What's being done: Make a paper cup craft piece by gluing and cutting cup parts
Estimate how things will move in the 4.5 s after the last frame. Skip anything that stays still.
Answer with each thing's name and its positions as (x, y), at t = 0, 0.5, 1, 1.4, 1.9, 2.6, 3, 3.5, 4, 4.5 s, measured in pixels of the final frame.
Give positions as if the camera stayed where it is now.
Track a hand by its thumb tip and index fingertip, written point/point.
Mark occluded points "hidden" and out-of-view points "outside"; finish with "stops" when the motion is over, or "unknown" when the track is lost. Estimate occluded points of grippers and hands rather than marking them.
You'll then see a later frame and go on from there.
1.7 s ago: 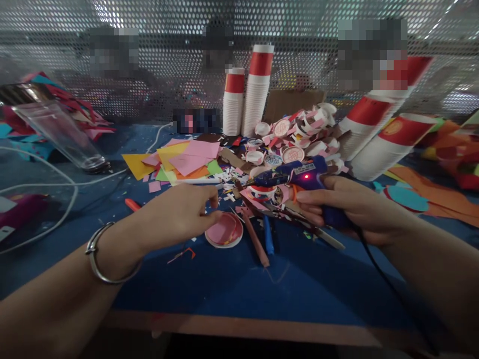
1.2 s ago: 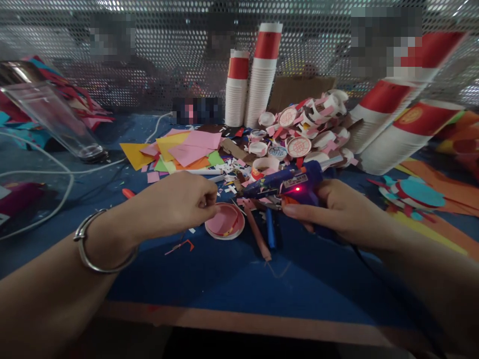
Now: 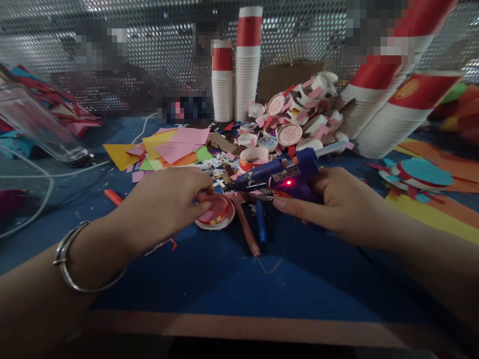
blue hot glue gun: (286, 177) (283, 180) (293, 173) (298, 174) (296, 177) (294, 178) (294, 176) (300, 169) stops
round pink paper cup craft piece with red strip: (215, 211) (212, 215) (210, 216) (211, 216) (210, 216) (211, 215) (211, 215) (210, 216) (209, 220) (208, 220)
left hand: (206, 197)/(203, 199) (206, 194)/(210, 194) (202, 181)/(204, 187) (203, 182)/(207, 189) (205, 185)/(209, 191) (204, 187)/(209, 194) (208, 187)/(210, 194) (208, 193)/(207, 198) (205, 200)/(204, 203) (205, 201)/(204, 202)
right hand: (270, 206)/(301, 223) (269, 208)/(301, 220) (273, 200)/(307, 220) (273, 205)/(296, 216) (275, 199)/(304, 218) (279, 200)/(303, 212) (280, 198)/(302, 214) (277, 195)/(296, 207) (277, 196)/(292, 204) (276, 197)/(307, 211)

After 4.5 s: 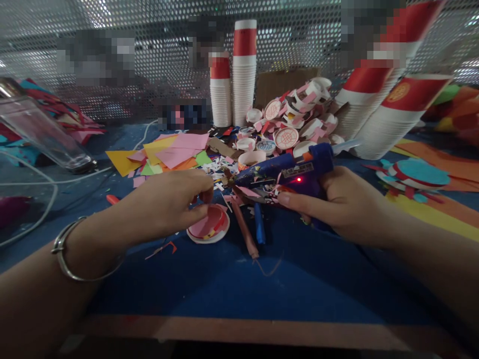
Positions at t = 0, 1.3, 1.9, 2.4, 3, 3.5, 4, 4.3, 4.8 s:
blue hot glue gun: (296, 172) (294, 173) (314, 151) (345, 165) (359, 188) (355, 188) stops
round pink paper cup craft piece with red strip: (208, 223) (212, 221) (211, 224) (210, 225) (212, 225) (217, 227) (226, 227) (233, 229) (234, 209)
left hand: (205, 205)/(204, 206) (208, 206)/(207, 207) (207, 206)/(202, 207) (204, 208)/(202, 207) (203, 208)/(201, 208) (206, 207)/(205, 210) (216, 206)/(217, 209) (221, 208)/(225, 208) (225, 158)/(241, 175)
right hand: (274, 199)/(304, 212) (272, 198)/(296, 212) (293, 172)/(320, 190) (324, 170)/(339, 188) (344, 179)/(377, 188) (227, 209)/(240, 212) (238, 206)/(240, 209) (243, 206)/(243, 210) (251, 191)/(243, 195)

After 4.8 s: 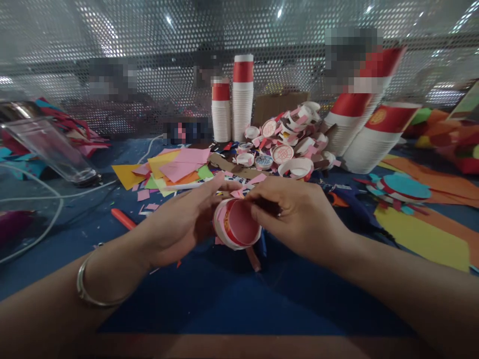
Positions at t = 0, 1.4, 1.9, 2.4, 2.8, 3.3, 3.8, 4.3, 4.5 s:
round pink paper cup craft piece with red strip: (238, 222) (236, 226) (236, 229) (236, 230) (225, 211) (224, 204) (213, 199) stops
left hand: (231, 175)/(244, 190) (229, 183)/(261, 238) (234, 182)/(260, 234) (234, 185)/(256, 248) (218, 173)/(254, 189) (214, 165)/(245, 175) (211, 160)/(245, 162) (216, 165)/(248, 170) (212, 164)/(248, 173)
right hand: (253, 205)/(247, 209) (250, 202)/(246, 205) (247, 204)/(245, 211) (251, 204)/(246, 212) (239, 210)/(242, 206) (233, 225)/(230, 228) (264, 187)/(268, 204) (256, 197)/(260, 208) (256, 196)/(257, 207)

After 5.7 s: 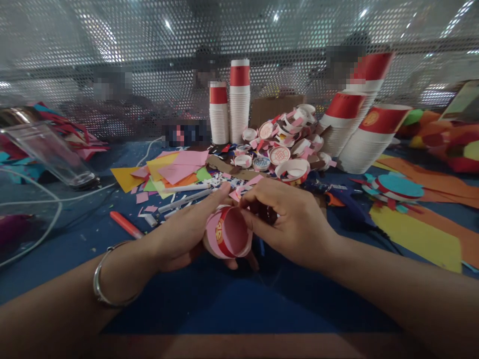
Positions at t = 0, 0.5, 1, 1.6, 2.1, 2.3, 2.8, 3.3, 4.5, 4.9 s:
round pink paper cup craft piece with red strip: (228, 232) (228, 241) (230, 235) (229, 223) (218, 216) (207, 227) (212, 243) stops
pink square paper sheet: (183, 167) (183, 167) (183, 167) (183, 167) (183, 167) (183, 167) (183, 167) (185, 162) (184, 152) (206, 159)
left hand: (234, 184)/(256, 233) (246, 192)/(253, 255) (251, 209)/(258, 221) (239, 204)/(251, 200) (217, 245)/(236, 200) (199, 251)/(222, 215) (198, 265)/(225, 229) (183, 175)/(177, 168) (169, 156)/(168, 157) (195, 157)/(189, 162)
right hand: (242, 211)/(243, 215) (247, 217)/(243, 224) (246, 213)/(245, 218) (243, 202)/(250, 207) (265, 182)/(267, 190) (267, 179)/(271, 187) (270, 173)/(275, 181) (268, 177)/(273, 186) (264, 181)/(273, 191) (259, 181)/(266, 193)

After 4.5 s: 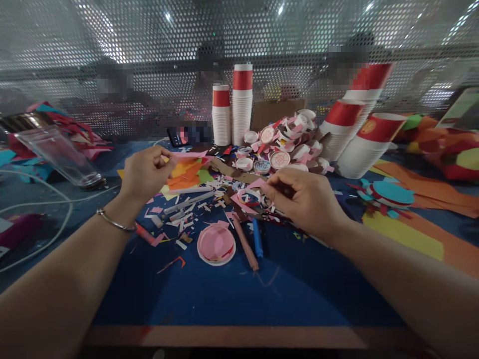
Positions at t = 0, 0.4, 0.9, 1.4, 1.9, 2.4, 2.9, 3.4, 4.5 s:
pink square paper sheet: (188, 156) (210, 165) (231, 212) (221, 243) (222, 246) (227, 246) (226, 247) (225, 249) (217, 255)
left hand: (175, 160)/(173, 161) (201, 164)/(195, 168) unknown
right hand: (265, 188)/(273, 197) (260, 187)/(266, 198) (247, 198)/(259, 209) (239, 232)/(257, 244) (239, 232)/(256, 245) (246, 216)/(261, 227) (250, 212)/(260, 222) (250, 212)/(263, 222) (245, 229)/(259, 240)

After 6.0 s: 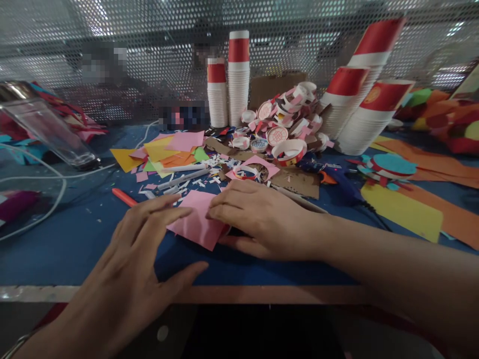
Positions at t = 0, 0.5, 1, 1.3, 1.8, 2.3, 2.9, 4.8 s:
pink square paper sheet: (201, 218) (198, 216) (200, 205) (204, 203) (211, 206) (213, 216) (216, 216) (186, 158)
left hand: (199, 253)/(192, 208) (202, 235)/(196, 181) (206, 237)/(192, 177) (198, 227)/(202, 187) (211, 240)/(221, 207) (212, 237)/(216, 224) (208, 240)/(218, 223) (182, 146)/(182, 137)
right hand: (224, 236)/(212, 222) (221, 233)/(213, 225) (222, 218)/(220, 221) (226, 209)/(225, 216) (226, 219)/(226, 222) (228, 221)/(228, 222) (231, 212)/(232, 213) (343, 191)/(341, 196)

